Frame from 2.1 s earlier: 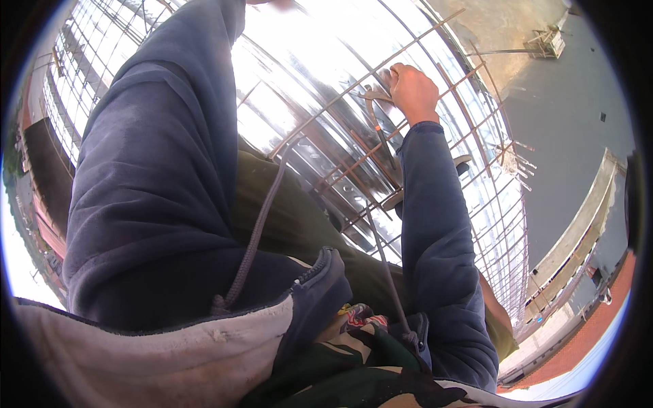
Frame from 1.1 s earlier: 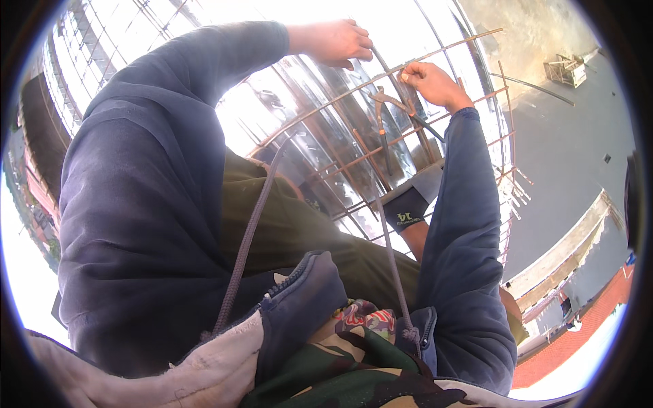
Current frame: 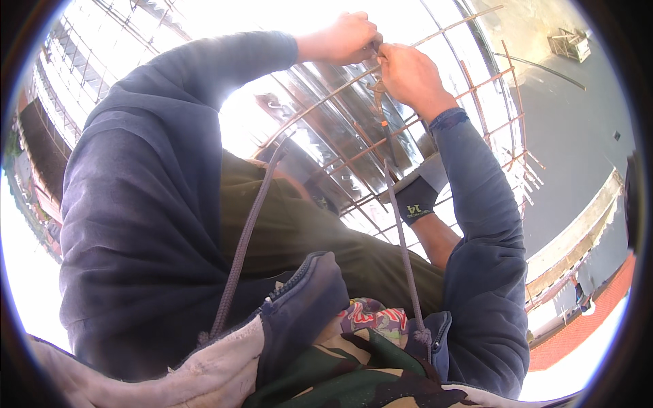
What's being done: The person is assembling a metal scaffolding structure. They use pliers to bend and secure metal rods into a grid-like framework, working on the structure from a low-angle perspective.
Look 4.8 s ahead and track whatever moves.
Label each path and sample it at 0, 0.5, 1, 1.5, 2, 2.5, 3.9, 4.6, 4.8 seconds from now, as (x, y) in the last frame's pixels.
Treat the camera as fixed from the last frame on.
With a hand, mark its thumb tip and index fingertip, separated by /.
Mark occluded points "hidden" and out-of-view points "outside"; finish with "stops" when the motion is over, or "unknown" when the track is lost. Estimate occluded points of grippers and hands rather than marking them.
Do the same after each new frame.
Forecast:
pliers with black and orange handles: (386, 112) (386, 112) (403, 95) (436, 80) (424, 63) (419, 89) (457, 96) (465, 97) (457, 103)
left hand: (373, 55)/(374, 52) (377, 80)/(387, 73) (367, 98)/(372, 91) (399, 127)/(402, 117) (398, 130)/(415, 121) (393, 144)/(421, 131) (447, 106)/(459, 85) (453, 110)/(457, 96) (449, 114)/(449, 103)
right hand: (385, 59)/(389, 57) (400, 79)/(390, 86) (404, 122)/(406, 104) (453, 97)/(447, 87) (439, 92)/(437, 72) (420, 90)/(434, 91) (476, 105)/(479, 95) (465, 119)/(473, 109) (454, 123)/(469, 122)

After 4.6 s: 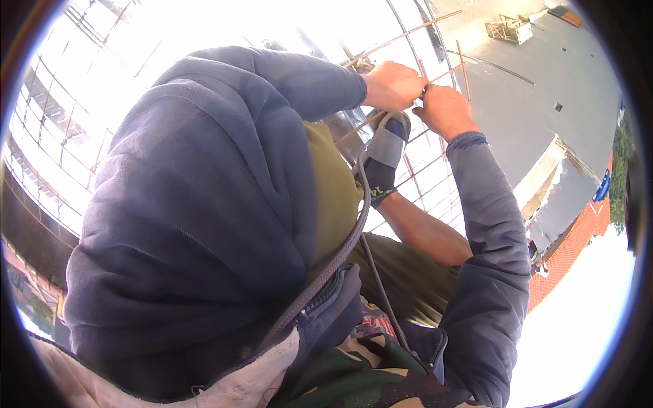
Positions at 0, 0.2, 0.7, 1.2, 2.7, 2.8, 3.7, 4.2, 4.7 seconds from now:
pliers with black and orange handles: (422, 92) (416, 97) (425, 114) (342, 126) (397, 86) stops
left hand: (410, 103)/(412, 90) (408, 107)/(406, 97) (417, 109)/(418, 101) (350, 96)/(343, 95) (326, 123)/(314, 130) (326, 127)/(314, 133) (271, 103)/(266, 94) (275, 97)/(268, 92) (290, 101)/(285, 97)
right hand: (421, 110)/(428, 100) (411, 115)/(424, 113) (427, 125)/(424, 133) (370, 128)/(347, 121) (336, 126)/(319, 110) (337, 126)/(321, 114) (325, 93)/(314, 91) (304, 93)/(294, 93) (309, 110)/(303, 108)

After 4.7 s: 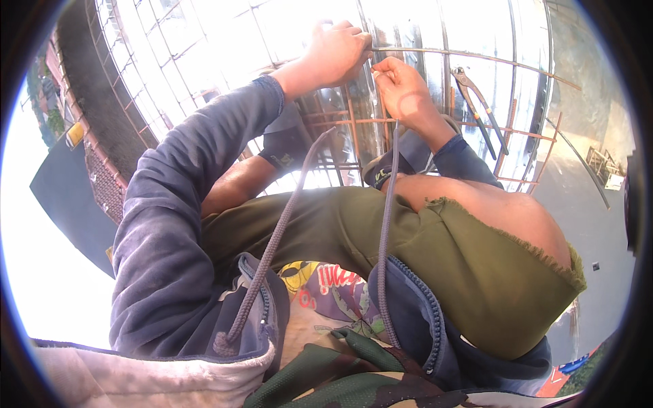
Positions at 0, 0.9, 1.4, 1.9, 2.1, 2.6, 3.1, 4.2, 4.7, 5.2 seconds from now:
pliers with black and orange handles: (476, 105) (476, 105) (476, 105) (469, 96) (477, 108) (457, 76) (413, 81) (399, 62) (388, 70) (388, 97)
left hand: (364, 52)/(361, 48) (378, 56)/(368, 42) (372, 35)/(378, 33) (365, 96)/(357, 93) (288, 67)/(288, 62) (318, 64)/(315, 54) (375, 65)/(381, 48) (352, 76)/(359, 68) (357, 81)/(363, 75) (393, 100)/(404, 83)
right hand: (377, 72)/(374, 68) (396, 39)/(395, 34) (365, 53)/(368, 48) (459, 109)/(466, 101) (478, 123)/(489, 119) (486, 102)/(495, 105) (441, 118)/(445, 117) (422, 105)/(424, 77) (406, 113)/(418, 85) (389, 108)/(401, 117)

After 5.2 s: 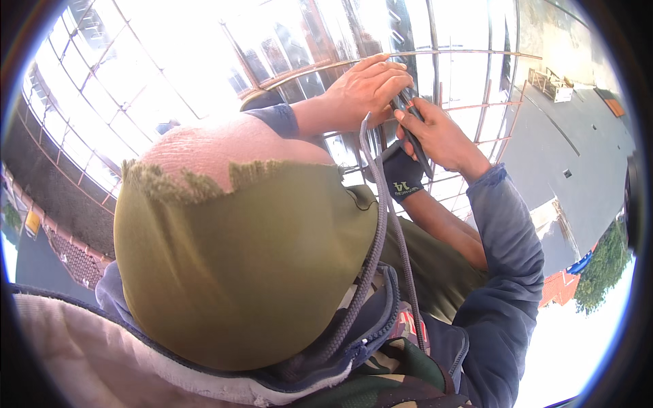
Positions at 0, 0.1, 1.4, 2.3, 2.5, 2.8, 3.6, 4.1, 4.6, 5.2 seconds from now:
pliers with black and orange handles: (406, 112) (413, 121) (431, 112) (437, 104) (438, 93) (429, 112) (421, 117) (422, 123) (422, 97) (417, 92)
left hand: (396, 106)/(410, 92) (400, 112)/(410, 98) (414, 110)/(432, 100) (428, 97)/(443, 86) (424, 93)/(438, 79) (415, 101)/(428, 91) (407, 110)/(431, 99) (408, 113)/(414, 105) (404, 98)/(409, 84) outside
right hand: (400, 118)/(409, 122) (396, 129)/(406, 132) (439, 127)/(443, 123) (456, 117)/(456, 92) (462, 104)/(463, 85) (430, 137)/(439, 135) (431, 142)/(448, 124) (411, 143)/(423, 136) (430, 116)/(441, 118) (447, 112)/(451, 102)

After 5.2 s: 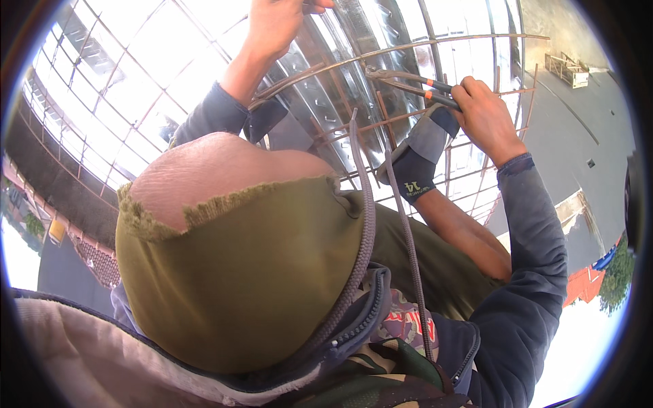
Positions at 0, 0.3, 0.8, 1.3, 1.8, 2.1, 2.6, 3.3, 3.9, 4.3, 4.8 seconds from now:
pliers with black and orange handles: (420, 87) (433, 71) (446, 64) stops
left hand: outside outside (335, 98)/(335, 99) (319, 95)/(317, 91) (300, 58)/(307, 44) (308, 63)/(303, 59) (322, 80)/(319, 74) (313, 81)/(312, 73) (343, 60)/(346, 50) (312, 62)/(307, 48) (323, 81)/(317, 81)
right hand: (454, 106)/(457, 95) (467, 93)/(470, 83) (359, 118)/(362, 103) (378, 115)/(377, 111) (358, 80)/(360, 78) (348, 77)/(348, 72) (327, 73)/(325, 77) (333, 67)/(337, 71) (338, 81)/(339, 81) (347, 75)/(343, 67) (342, 71)/(340, 75)

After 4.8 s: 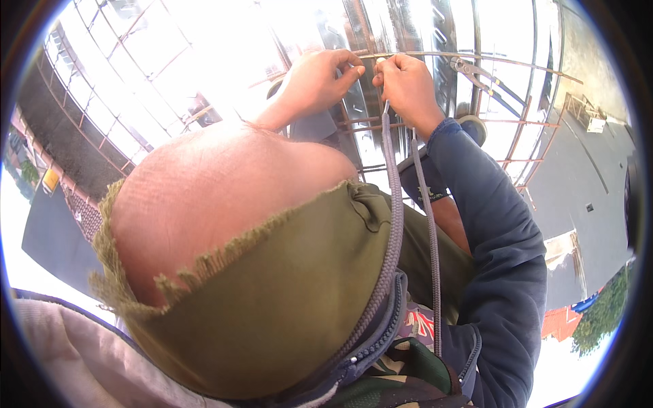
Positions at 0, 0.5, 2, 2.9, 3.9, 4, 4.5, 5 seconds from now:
pliers with black and orange handles: (487, 82) (484, 80) (429, 91) (404, 97) (439, 134) (438, 137) (429, 146) (454, 100)
left hand: (360, 69)/(353, 67) (370, 66)/(376, 80) (372, 64)/(370, 80) (377, 80)/(376, 84) (435, 119)/(463, 110) (432, 121)/(458, 113) (426, 128)/(438, 125) (430, 130)/(470, 116)
right hand: (380, 63)/(377, 66) (486, 104)/(489, 88) (447, 116)/(452, 97) (422, 142)/(424, 131) (433, 152)/(450, 147) (434, 154)/(451, 147) (431, 157)/(438, 155) (476, 121)/(480, 110)

